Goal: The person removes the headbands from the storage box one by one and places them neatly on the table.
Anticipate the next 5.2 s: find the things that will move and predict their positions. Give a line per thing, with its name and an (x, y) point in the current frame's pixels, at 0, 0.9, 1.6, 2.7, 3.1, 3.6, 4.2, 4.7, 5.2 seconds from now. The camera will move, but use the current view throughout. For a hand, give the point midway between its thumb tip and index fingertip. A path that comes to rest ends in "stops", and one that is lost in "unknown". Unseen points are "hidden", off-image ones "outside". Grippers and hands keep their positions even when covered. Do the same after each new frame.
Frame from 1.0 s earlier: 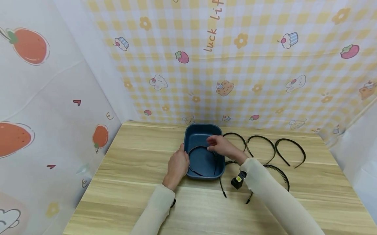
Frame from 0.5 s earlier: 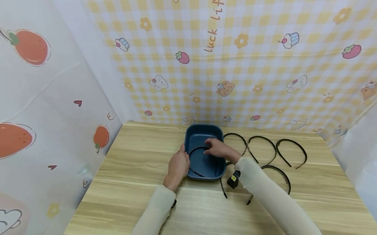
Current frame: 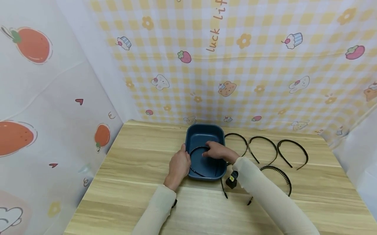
thin black headband with side decoration: (201, 147) (201, 148) (202, 147) (206, 142) (209, 140) (215, 138) (228, 137) (243, 141) (259, 142)
right hand: (202, 150) (205, 152) (206, 152) (214, 147) (218, 146) (226, 145) (240, 145) (255, 149) (272, 153)

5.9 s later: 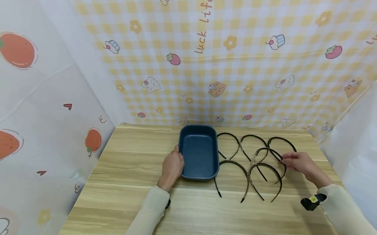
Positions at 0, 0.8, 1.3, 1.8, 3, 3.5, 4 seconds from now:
thin black headband with side decoration: (267, 148) (284, 157) (289, 160) (294, 162) (295, 165) stops
right hand: (282, 160) (300, 171) (304, 175) (310, 177) (311, 179) (311, 177) (298, 164)

